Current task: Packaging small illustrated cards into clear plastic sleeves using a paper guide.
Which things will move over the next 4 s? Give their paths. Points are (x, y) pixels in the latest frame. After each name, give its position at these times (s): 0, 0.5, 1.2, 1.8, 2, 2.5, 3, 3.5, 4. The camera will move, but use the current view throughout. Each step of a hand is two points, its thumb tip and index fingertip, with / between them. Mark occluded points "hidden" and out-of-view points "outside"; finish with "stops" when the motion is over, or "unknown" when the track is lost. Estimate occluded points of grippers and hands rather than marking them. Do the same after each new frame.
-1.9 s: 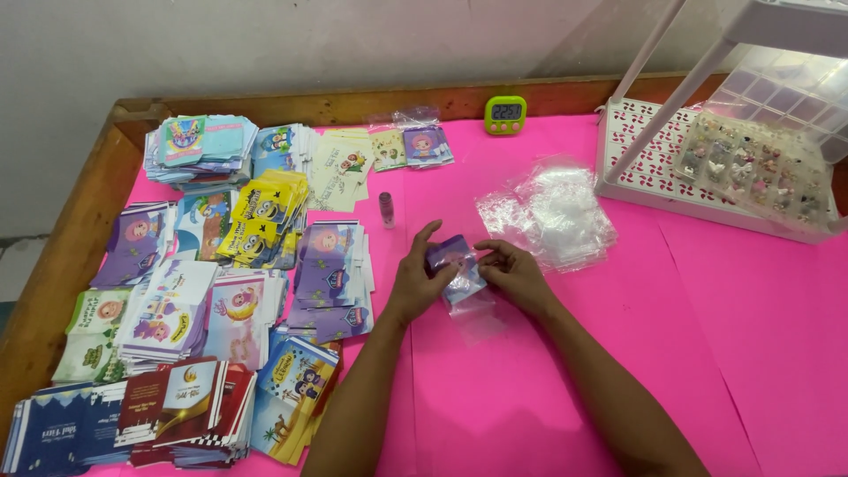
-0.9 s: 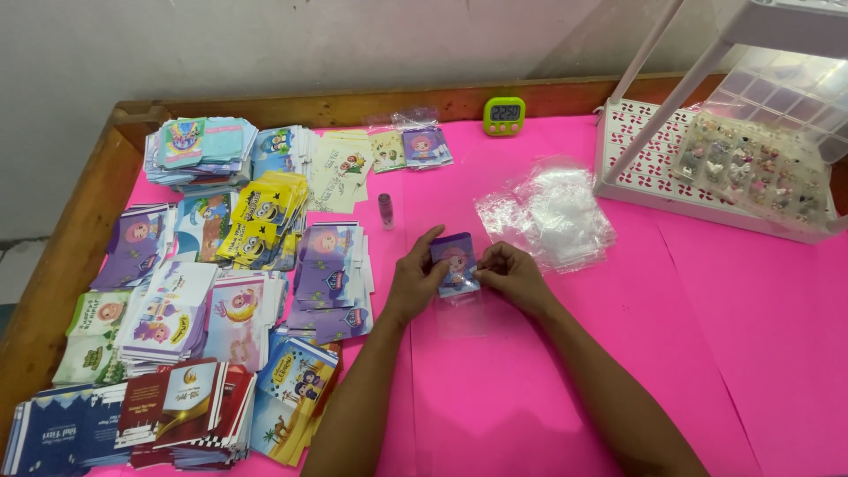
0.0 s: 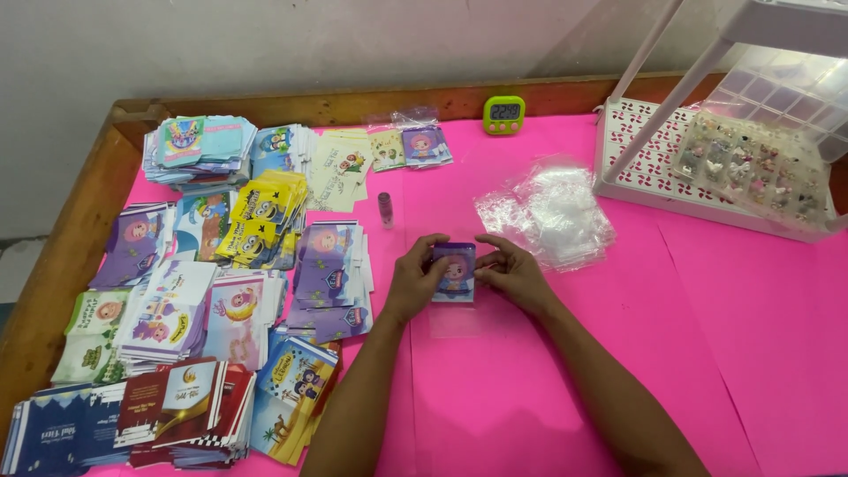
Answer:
left hand: (449, 263)/(452, 237) (452, 264)/(448, 242) (453, 265)/(452, 249) (452, 262)/(447, 249) (454, 262)/(443, 243) (457, 263)/(453, 238) (450, 264)/(447, 246) (450, 261)/(450, 250) (450, 258)/(451, 254)

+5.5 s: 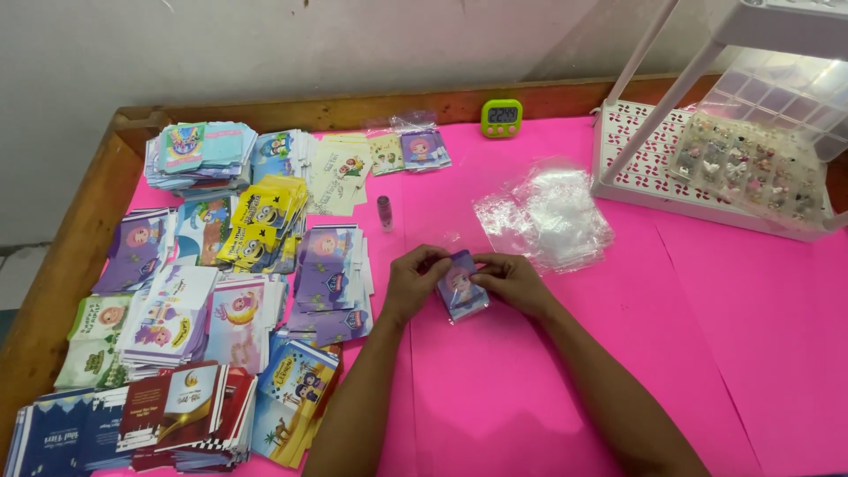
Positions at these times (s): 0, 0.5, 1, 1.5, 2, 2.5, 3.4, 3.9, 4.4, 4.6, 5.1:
purple illustrated card: (461, 285) (460, 280) (463, 284) (462, 282) (463, 282) (462, 262) (455, 255) (438, 210) (427, 173) (424, 160) (425, 148)
clear plastic sleeve: (460, 281) (458, 276) (460, 279) (460, 278) (461, 278) (461, 256) (455, 249) (438, 206) (426, 169) (423, 155) (422, 142)
left hand: (450, 260)/(451, 254) (445, 257)/(447, 250) (460, 270)/(455, 256) (448, 262)/(450, 252) (450, 262)/(451, 251) (444, 260)/(433, 228) (438, 255)/(426, 225) (434, 260)/(428, 236) (442, 263)/(443, 250) stops
right hand: (471, 283)/(463, 261) (472, 282)/(465, 267) (470, 277)/(466, 267) (471, 278)/(467, 269) (475, 275)/(471, 268) (476, 267)/(474, 260) (475, 273)/(471, 271) (460, 231)/(454, 233) (446, 195)/(437, 186) (445, 187)/(436, 178) (448, 177)/(436, 165)

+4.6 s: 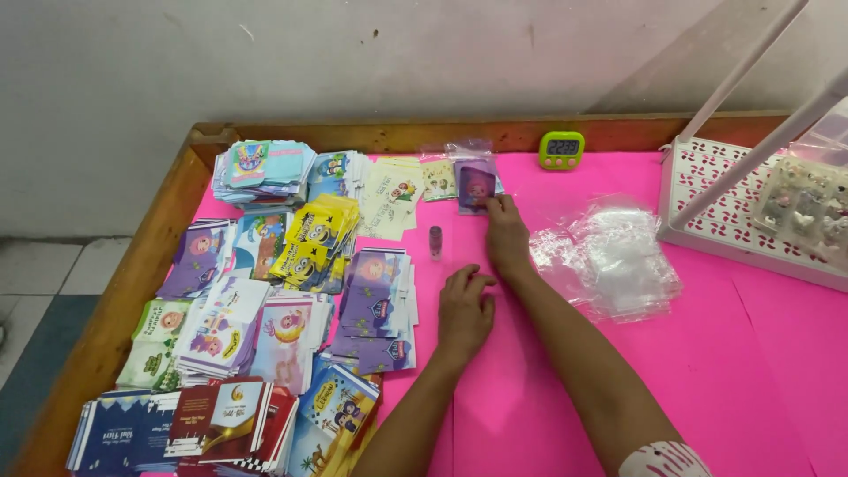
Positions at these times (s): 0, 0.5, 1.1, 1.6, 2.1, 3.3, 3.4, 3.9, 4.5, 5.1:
purple illustrated card: (476, 188) (477, 176) (486, 175) (479, 172) (484, 184) (469, 169) (470, 169) (475, 185) stops
clear plastic sleeve: (476, 183) (475, 170) (485, 170) (478, 166) (483, 177) (468, 162) (468, 163) (474, 178) stops
left hand: (489, 297)/(492, 286) (492, 299)/(496, 288) (492, 300)/(496, 290) (492, 299)/(496, 290) (492, 300)/(496, 289) (493, 299)/(497, 290) (493, 300)/(497, 289) (493, 299)/(497, 290) (491, 299)/(495, 290) (472, 289)/(474, 292)
right hand: (496, 217)/(487, 207) (499, 206)/(487, 194) (484, 206)/(503, 193) (467, 206)/(495, 184) (481, 210)/(494, 195) (457, 215)/(474, 192) (456, 215)/(472, 191) (462, 218)/(474, 187) (475, 219)/(474, 212) (483, 288)/(482, 283)

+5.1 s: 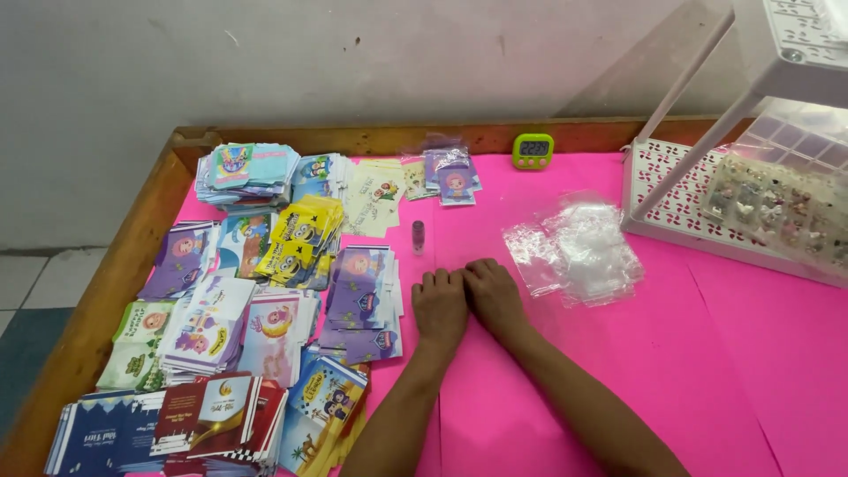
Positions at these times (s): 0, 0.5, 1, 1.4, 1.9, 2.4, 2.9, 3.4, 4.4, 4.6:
unfolded purple card with white back: (355, 288) (354, 288) (360, 289) (366, 289) (412, 282) (453, 290) stops
left hand: (454, 281)/(456, 285) (392, 264)/(394, 266) (389, 267)/(393, 270) (392, 267)/(396, 272) (441, 285)/(441, 274) (462, 278)/(462, 258) (454, 270)/(439, 250) (440, 264)/(432, 261) (430, 252)/(417, 247) (426, 249)/(417, 245)
right hand: (464, 281)/(463, 277) (462, 290)/(459, 284) (461, 293)/(459, 285) (462, 293)/(458, 283) (470, 290)/(462, 269) (480, 282)/(484, 245) (491, 272)/(495, 245) (474, 281)/(481, 255) (464, 289)/(457, 270) (469, 290)/(456, 273)

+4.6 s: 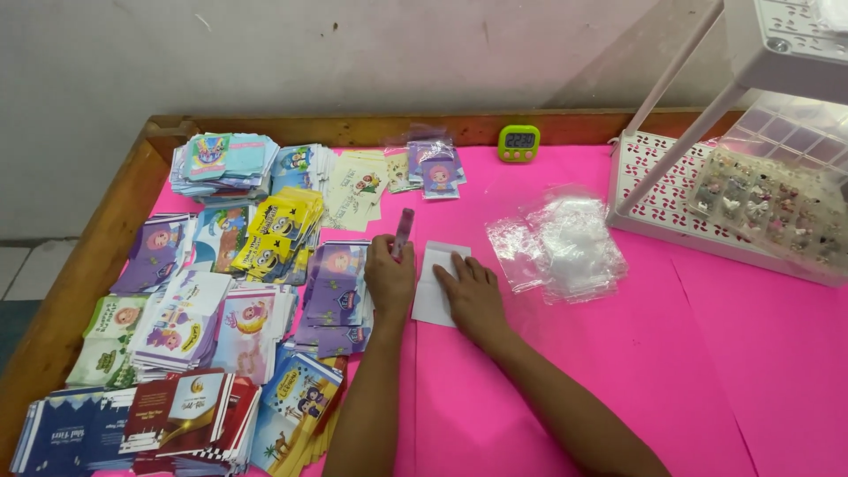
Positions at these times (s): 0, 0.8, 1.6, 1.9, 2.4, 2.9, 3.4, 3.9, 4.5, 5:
unfolded purple card with white back: (440, 282) (441, 282) (462, 269) stops
purple glue stick: (403, 232) (409, 239) (400, 236) (413, 237) (411, 236) (411, 238) (408, 238) (409, 238) (421, 238) (431, 233)
clear plastic sleeve: hidden hidden hidden hidden (518, 271) (530, 285) (524, 286) stops
left hand: (405, 245)/(396, 241) (410, 241)/(386, 221) (400, 238)/(379, 217) (410, 240)/(393, 221) (410, 238)/(393, 221) (407, 238)/(393, 220) (405, 237)/(390, 219) (408, 237)/(392, 219) (421, 239)/(410, 220) (432, 245)/(429, 217)
right hand: (450, 287)/(438, 269) (433, 290)/(441, 263) (430, 300)/(440, 291) (430, 292)/(452, 261) (467, 266)/(481, 245) (452, 275)/(480, 274) (458, 264)/(472, 240) (431, 290)/(442, 270) (430, 292)/(432, 273) (444, 287)/(438, 282)

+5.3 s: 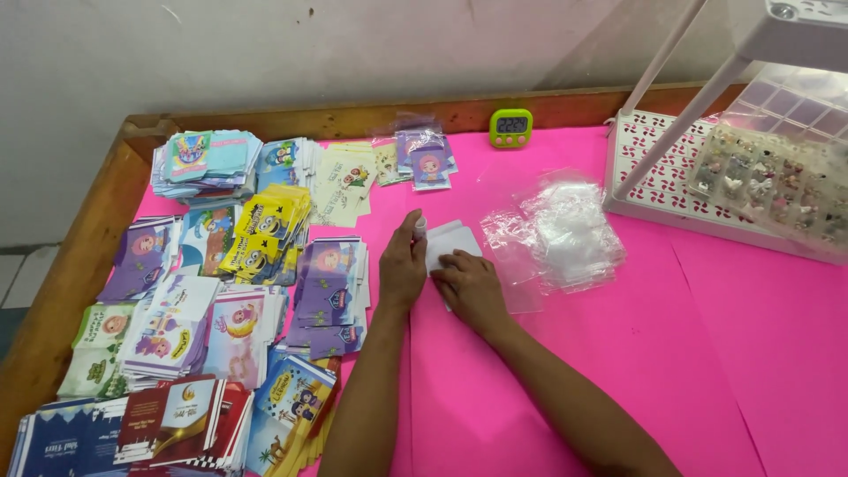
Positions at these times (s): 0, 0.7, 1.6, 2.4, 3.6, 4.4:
purple glue stick: (420, 231) (424, 246) (425, 242) (410, 226) (438, 214) (457, 205)
left hand: (422, 239)/(419, 211) (431, 254)/(426, 226) (426, 248)/(428, 223) (414, 232)/(404, 209) (438, 226)/(441, 196) (458, 219)/(461, 189)
right hand: (438, 281)/(433, 277) (440, 278)/(440, 255) (446, 274)/(439, 255) (430, 281)/(430, 256) stops

